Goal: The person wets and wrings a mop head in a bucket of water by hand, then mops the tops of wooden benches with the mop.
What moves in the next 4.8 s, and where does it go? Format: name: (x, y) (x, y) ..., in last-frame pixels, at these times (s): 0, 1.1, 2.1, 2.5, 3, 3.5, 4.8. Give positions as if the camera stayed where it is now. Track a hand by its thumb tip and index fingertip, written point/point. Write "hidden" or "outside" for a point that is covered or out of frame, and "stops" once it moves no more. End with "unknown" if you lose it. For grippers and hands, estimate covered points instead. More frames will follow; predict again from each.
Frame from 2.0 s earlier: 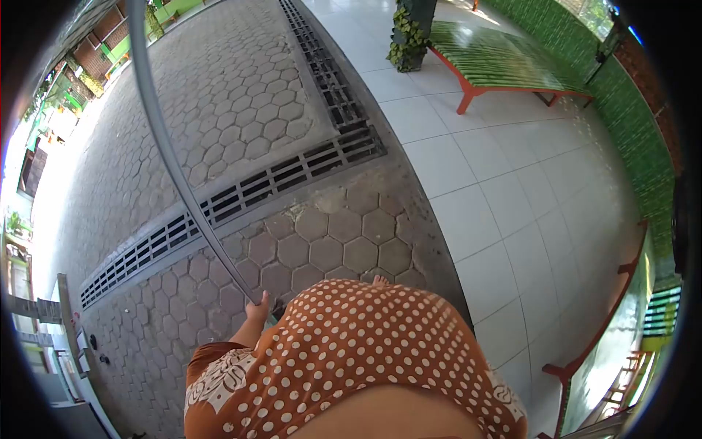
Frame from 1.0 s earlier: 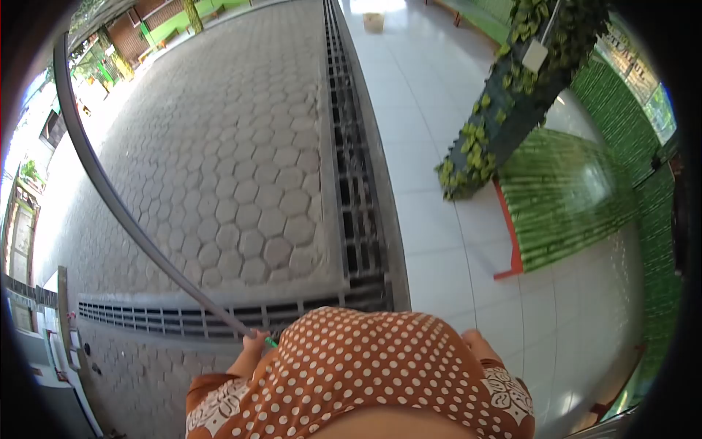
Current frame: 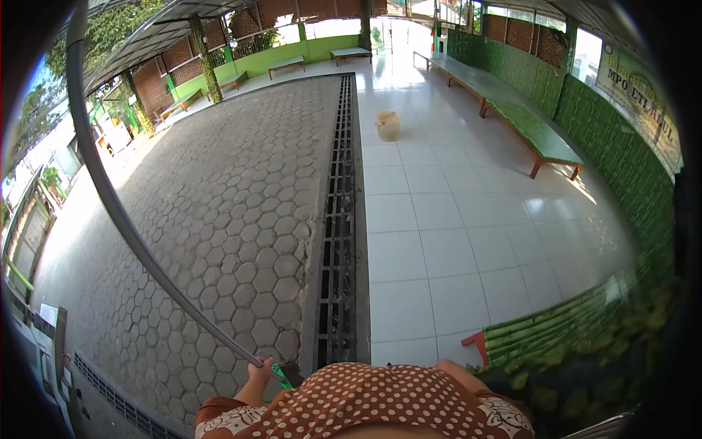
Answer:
string mop with light blue handle: (181, 301) (325, 108) (386, 64) (404, 84) (412, 103) (401, 107) (397, 84)
left hand: (271, 361)/(267, 366) (344, 112)/(344, 117) (389, 62)/(388, 63) (402, 72)/(403, 70) (377, 94)/(376, 96) (388, 101)/(387, 102) (383, 93)/(389, 97)
right hand: (432, 369)/(435, 369) (460, 158)/(462, 160) (419, 98)/(420, 99) (401, 98)/(403, 98) (424, 96)/(427, 97) (405, 105)/(404, 107) (392, 86)/(386, 87)

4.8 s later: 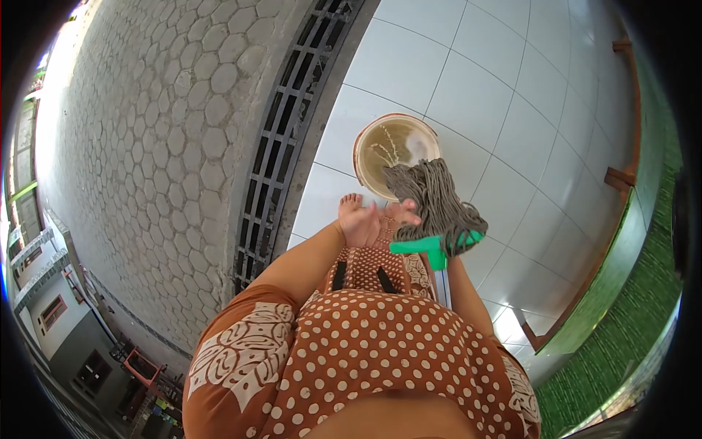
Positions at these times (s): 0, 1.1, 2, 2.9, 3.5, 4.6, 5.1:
string mop with light blue handle: (442, 280) (403, 254) (599, 304) hidden hidden hidden (673, 231)
left hand: (377, 206)/(403, 211) (424, 154)/(413, 140) (551, 202)/(540, 199) unknown
right hand: (451, 196)/(416, 185) (423, 170)/(410, 167) (606, 292)/(606, 287) unknown

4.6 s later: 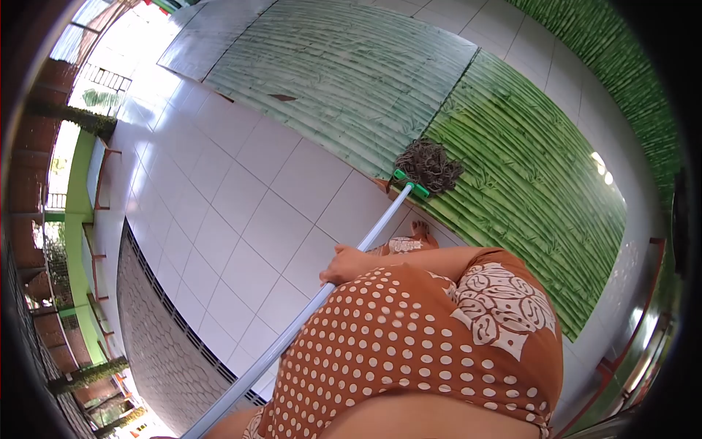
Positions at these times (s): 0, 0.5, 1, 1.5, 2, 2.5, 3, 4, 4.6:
string mop with light blue handle: (342, 269) (447, 107) (456, 86) (442, 218) (486, 313) (562, 215) (506, 385) (535, 395) (623, 279)
left hand: outside (380, 180)/(367, 176) (369, 114)/(370, 131) (295, 432)/(312, 423) outside (556, 306)/(551, 306) outside unknown
right hand: (339, 278)/(331, 275) (458, 103)/(456, 97) (462, 92)/(461, 88) (431, 195)/(430, 197) (468, 300)/(466, 297) (551, 178)/(549, 172) (490, 390)/(489, 386) (524, 397)/(525, 394) (606, 250)/(606, 250)

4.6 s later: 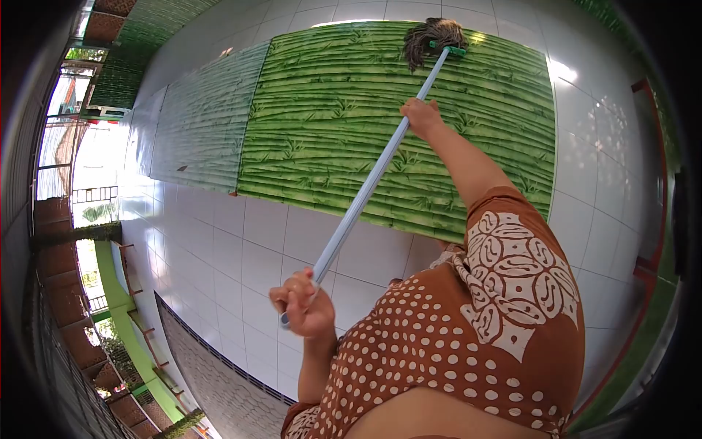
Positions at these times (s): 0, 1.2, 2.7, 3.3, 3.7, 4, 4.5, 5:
string mop with light blue handle: (393, 148) (380, 282) (260, 277) (200, 140) (275, 125) (291, 208) (150, 291) (121, 261)
left hand: (282, 302)/(283, 305) (191, 337)/(192, 340) (161, 322)/(164, 325) (147, 221)/(151, 226) (183, 181)/(185, 181) (171, 243)/(177, 244) (112, 317)/(115, 319) (99, 304)/(101, 306)
right hand: (408, 123)/(406, 123) (432, 244)/(434, 240) (329, 240)/(329, 242) (231, 120)/(230, 116) (347, 94)/(351, 87) (390, 186)/(397, 179) (193, 266)/(193, 261) (144, 240)/(142, 241)

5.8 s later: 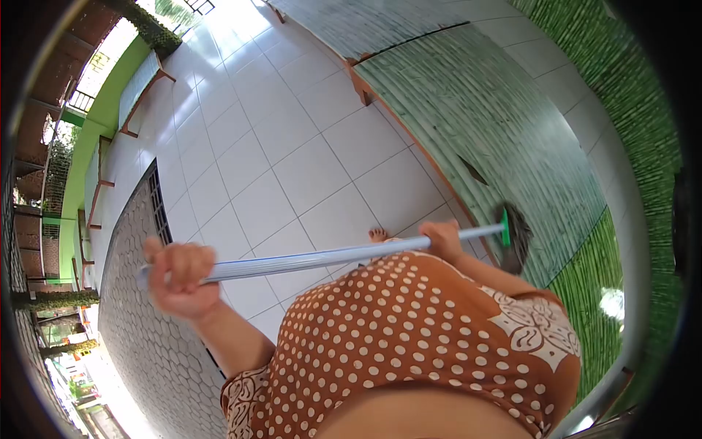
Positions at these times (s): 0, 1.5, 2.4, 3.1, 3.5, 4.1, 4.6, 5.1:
string mop with light blue handle: (378, 250) outside outside (352, 15) (333, 56) (455, 52) (407, 130) (541, 113)
left hand: (158, 262)/(162, 276) outside outside (231, 1)/(230, 7) (154, 27)/(150, 39) (367, 19)/(365, 22) (139, 66)/(134, 93) (512, 87)/(509, 89)
right hand: (424, 239)/(426, 239) (334, 20)/(330, 17) (360, 12)/(357, 9) (367, 37)/(369, 36) (336, 74)/(338, 70) (471, 76)/(470, 74) (404, 148)/(405, 144) (543, 123)/(541, 121)

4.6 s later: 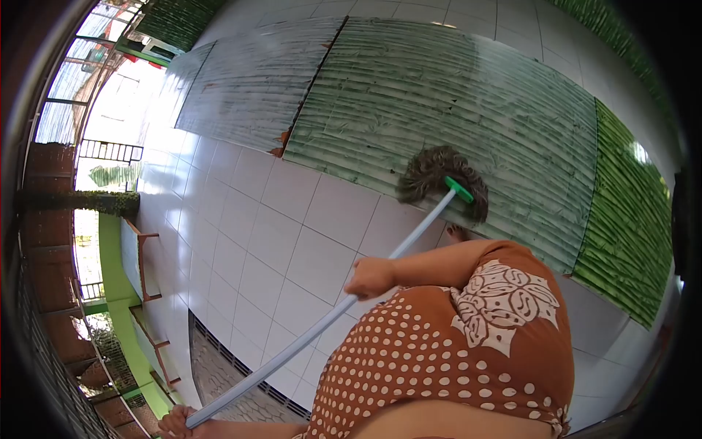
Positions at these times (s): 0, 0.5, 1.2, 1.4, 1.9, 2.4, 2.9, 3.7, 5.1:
string mop with light blue handle: (349, 302) (486, 117) (506, 325) (554, 199) (576, 270) (618, 230) (601, 206) (249, 349) (131, 202)
left hand: (163, 426)/(175, 432) (428, 194)/(426, 197) outside (489, 367)/(481, 371) outside (616, 384)/(598, 394) (574, 270)/(569, 268) (158, 394)/(163, 394) (97, 227)/(98, 230)
right hand: (361, 294)/(361, 289) (492, 99)/(489, 96) (491, 305)/(492, 300) (534, 173)/(534, 172) (548, 247)/(552, 242) (582, 203)/(586, 202) (586, 190)/(587, 183) (339, 293)/(339, 282) (159, 169)/(160, 170)

